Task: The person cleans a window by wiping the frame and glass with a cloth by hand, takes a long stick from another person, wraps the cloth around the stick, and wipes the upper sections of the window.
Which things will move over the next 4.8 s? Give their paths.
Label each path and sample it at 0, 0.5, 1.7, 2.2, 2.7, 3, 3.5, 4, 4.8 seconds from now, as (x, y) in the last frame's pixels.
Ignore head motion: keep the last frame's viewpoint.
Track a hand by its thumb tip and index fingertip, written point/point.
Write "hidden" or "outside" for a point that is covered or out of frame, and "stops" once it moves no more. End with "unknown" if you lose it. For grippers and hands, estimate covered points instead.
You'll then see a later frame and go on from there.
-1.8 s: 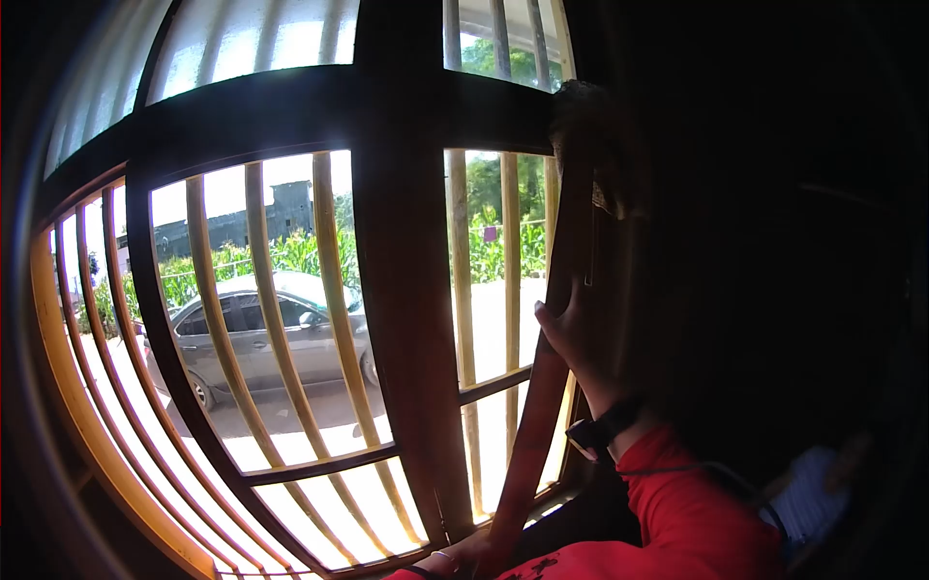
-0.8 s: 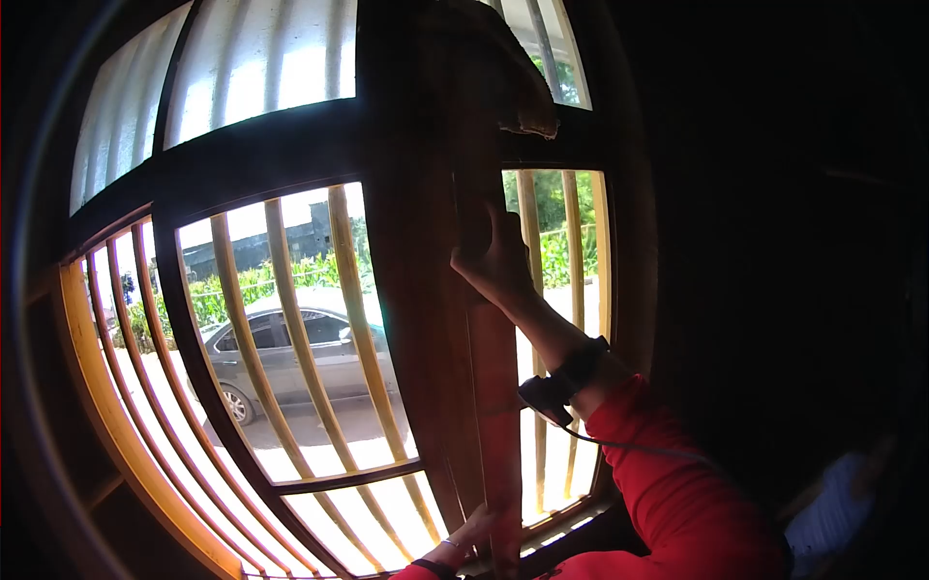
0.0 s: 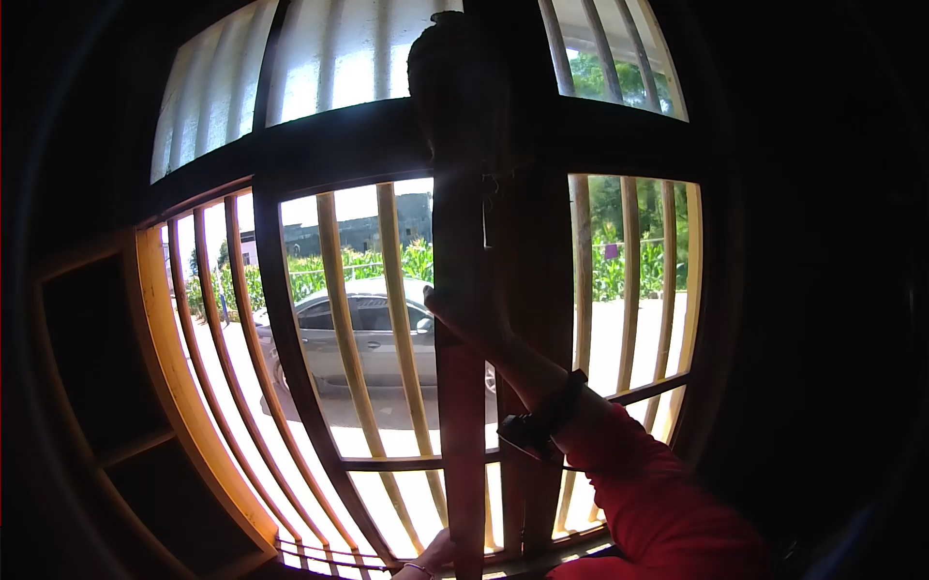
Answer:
long bamboo stick: (460, 319) (421, 303) (440, 283) (409, 282) (342, 277) (391, 277) (407, 271) (379, 275) (346, 279)
brown cloth: (462, 87) (450, 29) (456, 24) (447, 4) (336, 3) outside outside outside outside
left hand: (474, 537)/(473, 530) (431, 508)/(435, 512) (463, 516)/(463, 501) (443, 480)/(428, 465) (411, 470)/(392, 453) (432, 472)/(420, 451) (431, 457)/(434, 437) (431, 474)/(450, 451) (388, 458)/(413, 466)
right hand: (434, 291)/(444, 259) (388, 198)/(412, 175) (420, 211)/(427, 184) (392, 190)/(401, 171) (316, 174)/(319, 162) (376, 160)/(384, 146) (398, 146)/(416, 108) (335, 170)/(365, 133) (319, 171)/(332, 123)

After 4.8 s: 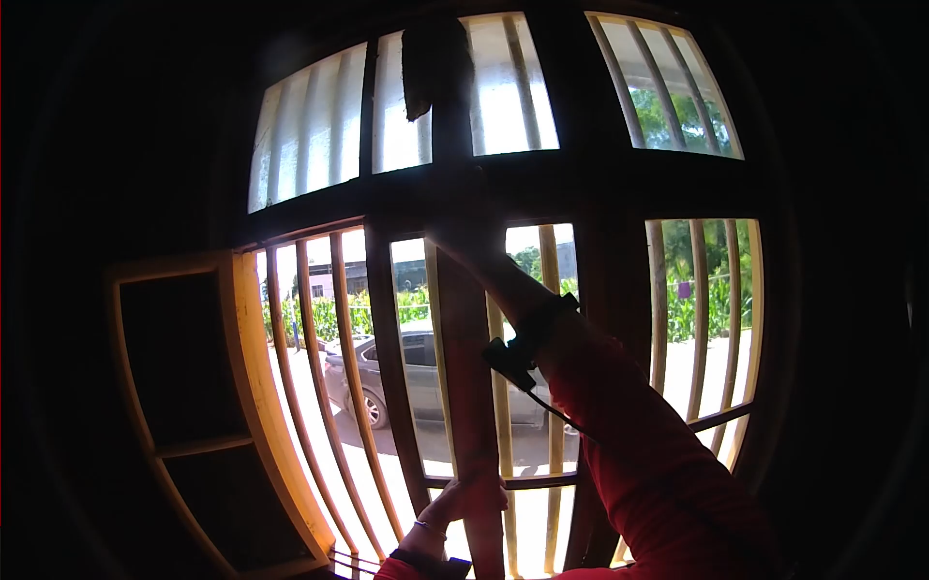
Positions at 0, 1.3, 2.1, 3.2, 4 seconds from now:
long bamboo stick: (463, 312) (438, 316) (398, 326) (415, 332) (420, 325)
brown cloth: (437, 65) (423, 75) (378, 87) stops
left hand: (483, 473)/(503, 483) (457, 459)/(466, 469) (443, 474)/(455, 488) (461, 479)/(471, 485) (462, 467)/(466, 474)
right hand: (437, 218)/(446, 175) (408, 222)/(426, 173) (374, 236)/(381, 199) stops

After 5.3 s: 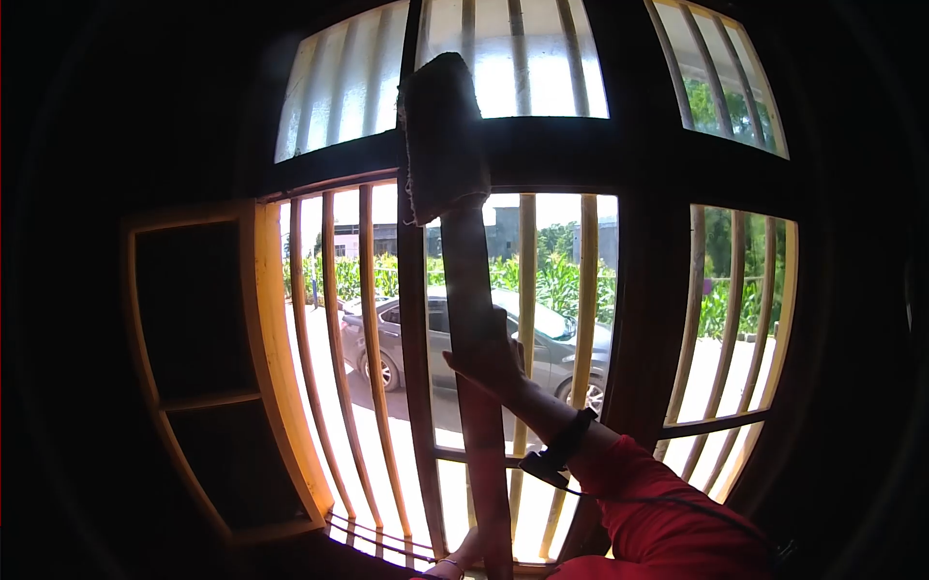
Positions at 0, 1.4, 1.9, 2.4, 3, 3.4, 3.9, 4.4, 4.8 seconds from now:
long bamboo stick: (473, 333) (559, 334) (464, 327) (456, 326) (537, 359) (553, 314) (588, 352) (541, 331) (561, 355)
brown cloth: (444, 141) (556, 103) (438, 109) (423, 104) (531, 148) (567, 74) (590, 125) (509, 95) (535, 140)
left hand: (507, 528)/(509, 528) (554, 516)/(553, 513) (516, 511)/(514, 507) (512, 504)/(511, 501) (525, 549)/(526, 544) (532, 494)/(534, 490) (554, 547)/(555, 541) (556, 521)/(558, 516) (552, 552)/(554, 546)
right hand: (450, 353)/(470, 306) (534, 278)/(579, 240) (437, 281)/(475, 231) (424, 261)/(457, 213) (513, 339)/(545, 299) (546, 215)/(573, 193) (568, 306)/(607, 270) (510, 266)/(547, 234) (537, 331)/(575, 293)

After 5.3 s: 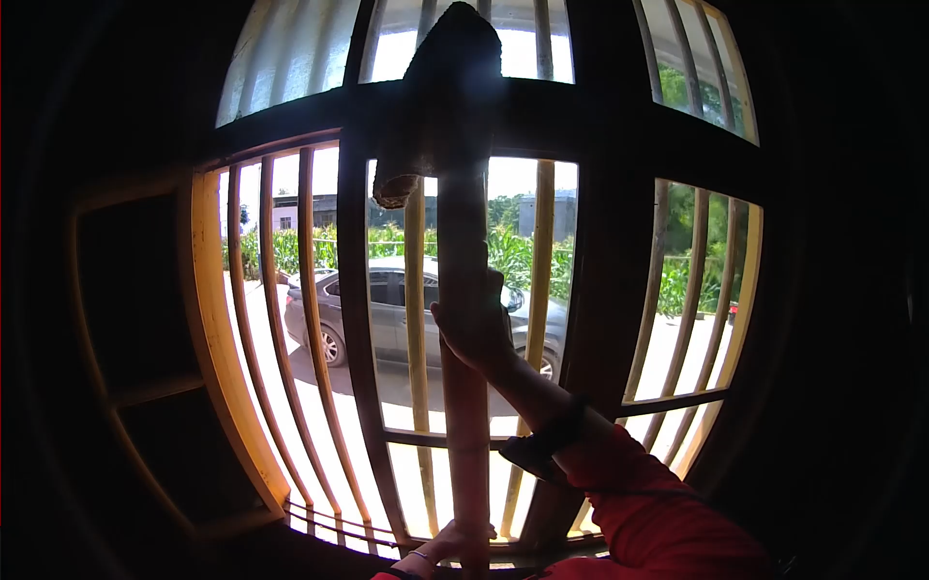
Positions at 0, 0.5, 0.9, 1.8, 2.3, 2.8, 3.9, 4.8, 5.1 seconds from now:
long bamboo stick: (464, 326) (499, 315) (539, 357) (621, 332) (617, 299) (597, 284) (609, 278) (606, 283) (610, 286)
brown cloth: (443, 99) (478, 102) (505, 179) (489, 154) (536, 111) (521, 164) (416, 183) (370, 174) (435, 100)
left hand: (489, 535)/(492, 526) (488, 192)/(459, 141) (519, 123)/(496, 104) (519, 90)/(501, 84) (573, 68)/(558, 65) (574, 67)/(560, 68) (422, 68)/(409, 68) (406, 55)/(398, 46) (476, 53)/(475, 39)
right hand: (439, 310)/(473, 260) (477, 340)/(507, 299) (533, 430)/(558, 386) (619, 462)/(643, 424) (595, 403)/(611, 372) (579, 386)/(599, 359) stops

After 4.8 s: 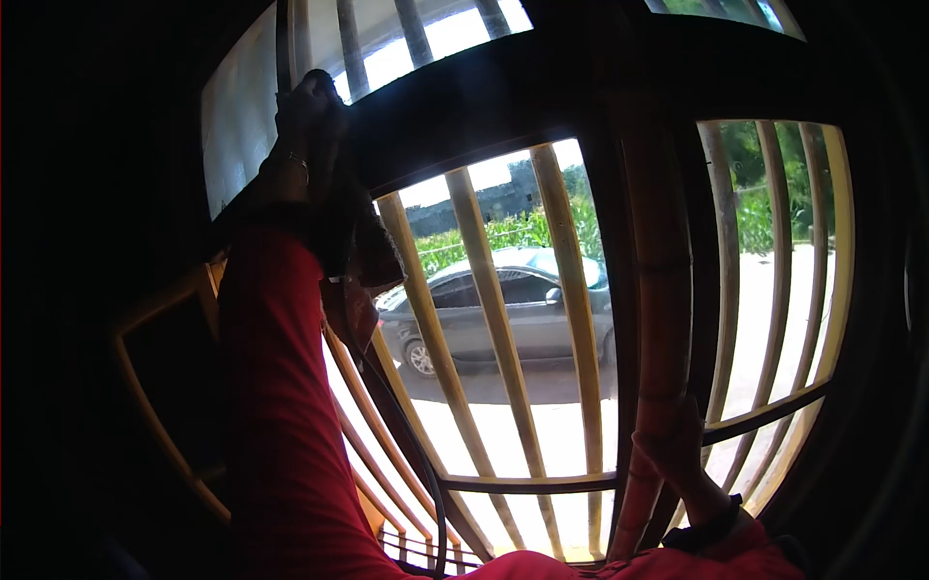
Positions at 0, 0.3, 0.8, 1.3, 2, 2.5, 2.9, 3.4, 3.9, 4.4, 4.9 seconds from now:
long bamboo stick: (665, 290) (671, 294) (662, 294) (660, 291) (655, 294) (647, 298) (649, 291) (640, 289) (643, 291) (656, 286) (661, 298)
brown cloth: (353, 225) (378, 121) (349, 246) (404, 173) (391, 181) (519, 241) (491, 166) (494, 189) (435, 213) (427, 214) (324, 233)
left hand: (332, 85)/(324, 79) (394, 47)/(389, 31) (315, 114)/(306, 118) (424, 59)/(428, 56) (392, 66)/(391, 72) (523, 23)/(515, 16) (525, 43)/(512, 32) outside (410, 57)/(399, 50) (387, 45)/(379, 36) (300, 125)/(300, 110)

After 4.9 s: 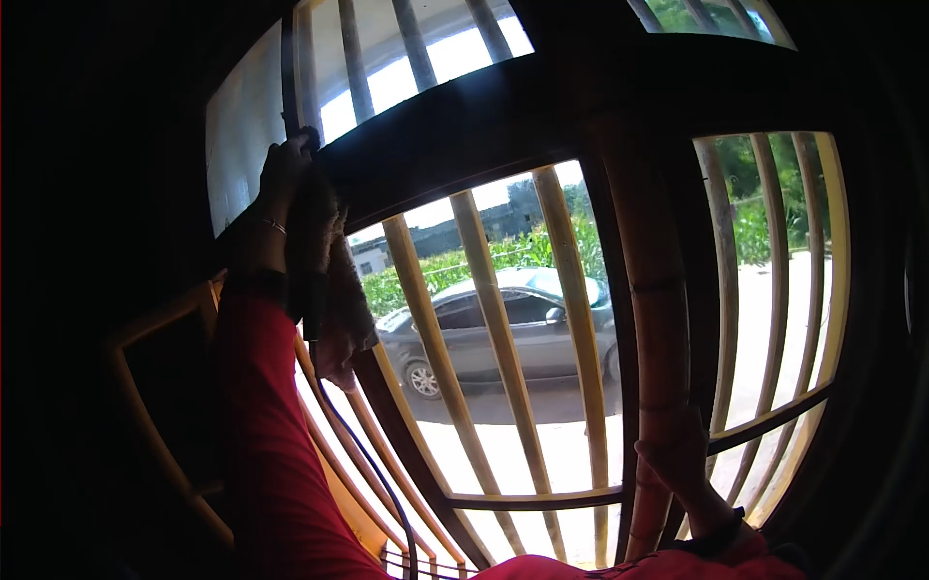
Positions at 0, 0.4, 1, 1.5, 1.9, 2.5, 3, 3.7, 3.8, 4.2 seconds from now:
long bamboo stick: (662, 312) (659, 314) (657, 349) (526, 458) (461, 497) (499, 486) (524, 512) (557, 508) (556, 508) (537, 538)
brown cloth: (328, 254) (339, 276) (369, 353) (329, 360) (332, 362) (369, 402) (395, 415) (414, 479) (414, 481) (360, 455)
left hand: (306, 145)/(306, 130) (311, 145)/(308, 138) (309, 209)/(312, 191) (267, 199)/(278, 191) (288, 183)/(294, 182) (320, 312)/(330, 301) (441, 537)/(394, 506) (359, 523)/(335, 489) (390, 529)/(351, 492) (254, 469)/(261, 466)
right hand: (641, 447)/(669, 414) (637, 444)/(669, 409) (637, 462)/(667, 430) outside/(604, 552) outside/(580, 578) outside/(570, 555) outside/(579, 561) outside/(610, 562) outside/(610, 561) outside

